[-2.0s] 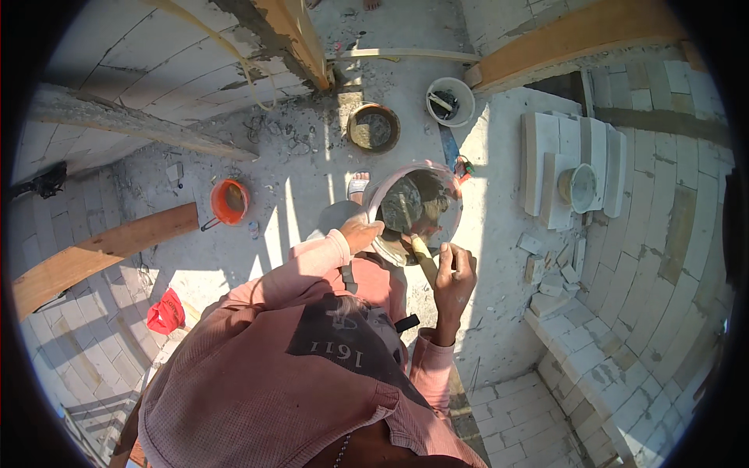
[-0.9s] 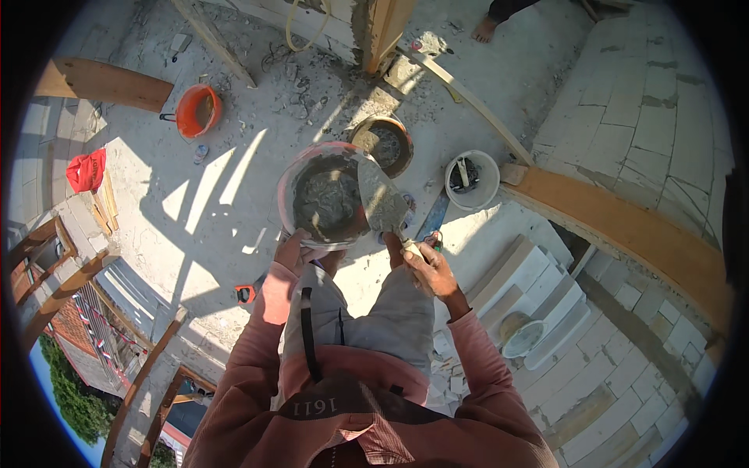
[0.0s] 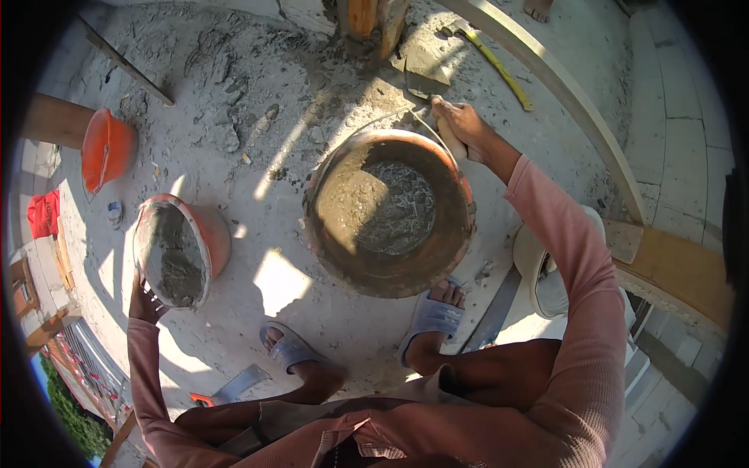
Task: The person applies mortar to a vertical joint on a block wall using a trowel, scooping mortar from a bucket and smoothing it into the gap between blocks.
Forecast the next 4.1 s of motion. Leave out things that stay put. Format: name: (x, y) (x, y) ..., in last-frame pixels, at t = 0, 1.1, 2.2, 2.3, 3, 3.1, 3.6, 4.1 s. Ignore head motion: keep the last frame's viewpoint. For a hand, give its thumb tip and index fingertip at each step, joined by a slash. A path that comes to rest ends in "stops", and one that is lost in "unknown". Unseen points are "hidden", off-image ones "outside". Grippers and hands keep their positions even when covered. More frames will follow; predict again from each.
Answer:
pink bucket with grey mortar: (179, 250) (163, 264) stops
orange bucket coated with brown mortar: (390, 212) (390, 212) (306, 204) (303, 208) (310, 242) (307, 245) (260, 264) (277, 262)
trowel with wooden handle: (431, 91) (517, 131) (426, 246) (412, 245) (363, 223) (352, 239) (342, 253) (384, 90)
left hand: (136, 271)/(153, 268) (282, 138)/(301, 145) (242, 176)/(253, 178) (241, 180)/(254, 179) (270, 256)/(266, 215) (271, 257)/(266, 216) (213, 274)/(221, 246) (218, 293)/(223, 270)
right hand: (432, 99)/(432, 115) (559, 194)/(543, 181) (451, 318)/(444, 303) (445, 299)/(432, 294) (415, 240)/(419, 227) (394, 254)/(401, 240) (392, 278)/(397, 243) (408, 102)/(427, 108)

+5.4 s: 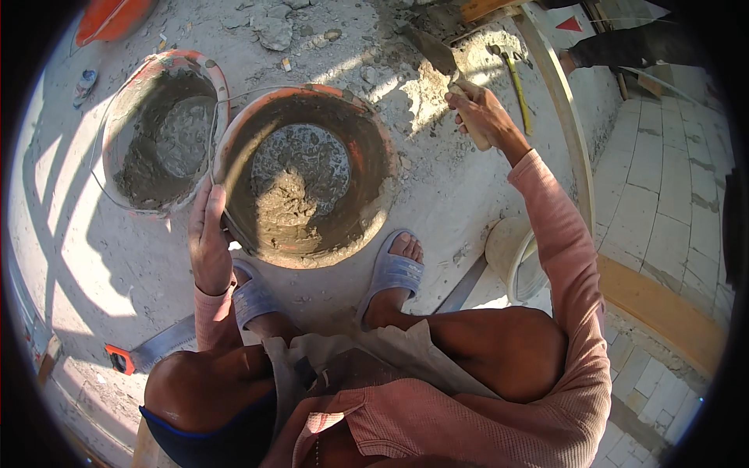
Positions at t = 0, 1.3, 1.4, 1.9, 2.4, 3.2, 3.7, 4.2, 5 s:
orange bucket coated with brown mortar: (305, 175) (307, 174) (308, 175) (312, 175) (308, 175) (315, 176) (313, 177) (361, 160) (680, 194)
trowel with wooden handle: (447, 68) (462, 47) (479, 44) (433, 66) (458, 53) (467, 54) (535, 74) (545, 257) (616, 352)
left hand: (213, 192)/(219, 169) (220, 213)/(220, 184) (220, 213)/(222, 184) (218, 210)/(220, 182) (216, 212)/(219, 186) (219, 206)/(218, 181) (236, 218)/(249, 206) (254, 223)/(265, 220) (642, 232)/(621, 210)
right hand: (450, 94)/(452, 97) (464, 72)/(466, 76) (482, 73)/(482, 75) (436, 92)/(438, 97) (459, 75)/(460, 78) (468, 80)/(472, 92) (540, 107)/(521, 117) (551, 322)/(530, 311) (623, 387)/(607, 385)

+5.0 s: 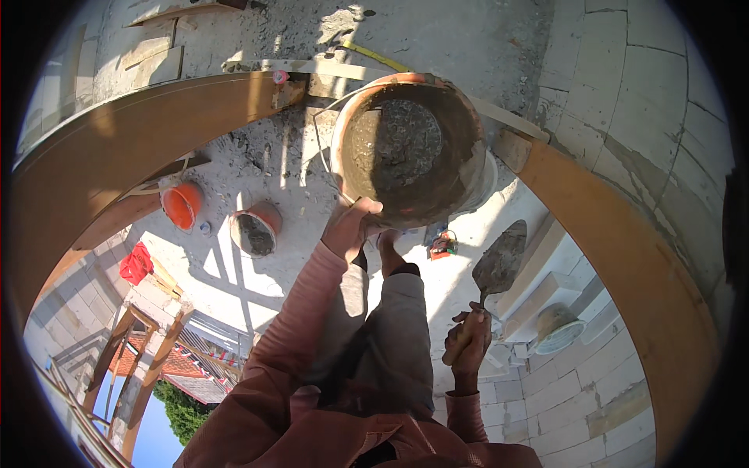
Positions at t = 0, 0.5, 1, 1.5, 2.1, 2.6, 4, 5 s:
orange bucket coated with brown mortar: (407, 150) (461, 24) (449, 21) (447, 14) (440, 10) stops
trowel with wooden handle: (494, 276) (508, 182) (484, 30) (456, 23) (445, 31) (366, 6) (318, 48) (316, 47)
left hand: (376, 211)/(377, 188) (440, 43)/(432, 35) (422, 39)/(418, 25) (420, 33)/(414, 26) (413, 30)/(406, 24) (368, 152)/(351, 148) (368, 157)/(347, 159) (367, 157)/(348, 160)
right hand: (481, 316)/(472, 306) (489, 219)/(485, 216) (496, 49)/(501, 49) (459, 36)/(466, 41) (463, 48)/(459, 57) (382, 26)/(386, 19) (321, 50)/(324, 55) (320, 42)/(329, 53)

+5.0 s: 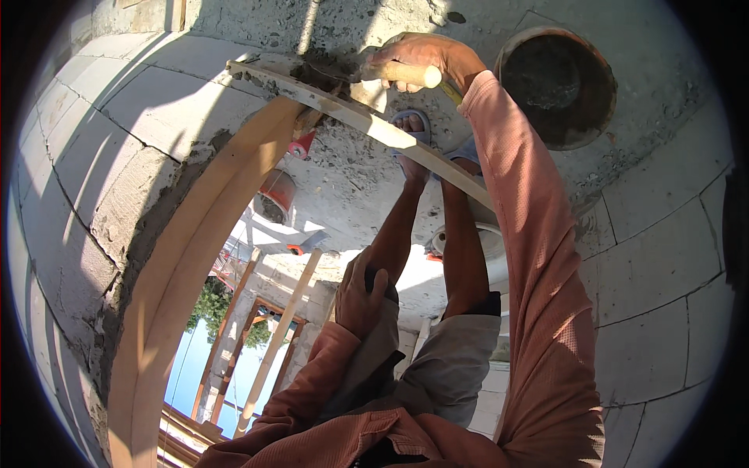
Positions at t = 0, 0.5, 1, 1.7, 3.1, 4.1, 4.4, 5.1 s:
orange bucket coated with brown mortar: (556, 88) (556, 88) (556, 88) (556, 88) (556, 88) (556, 88) (554, 85) (603, 193)
trowel with wooden handle: (360, 70) (364, 88) (338, 68) (329, 69) (430, 82) (575, 161) (538, 208) (476, 303)
left hand: (384, 274)/(367, 251) (384, 274)/(367, 251) (385, 274)/(368, 251) (380, 273)/(365, 249) (374, 266)/(361, 244) (459, 75)/(430, 51) (498, 50)/(485, 47) (517, 123)/(520, 136)
right hand: (367, 67)/(377, 81) (383, 76)/(387, 86) (348, 60)/(359, 68) (333, 61)/(350, 70) (463, 138)/(460, 96) (526, 188)/(545, 183) (504, 244)/(513, 235) (437, 324)/(442, 314)

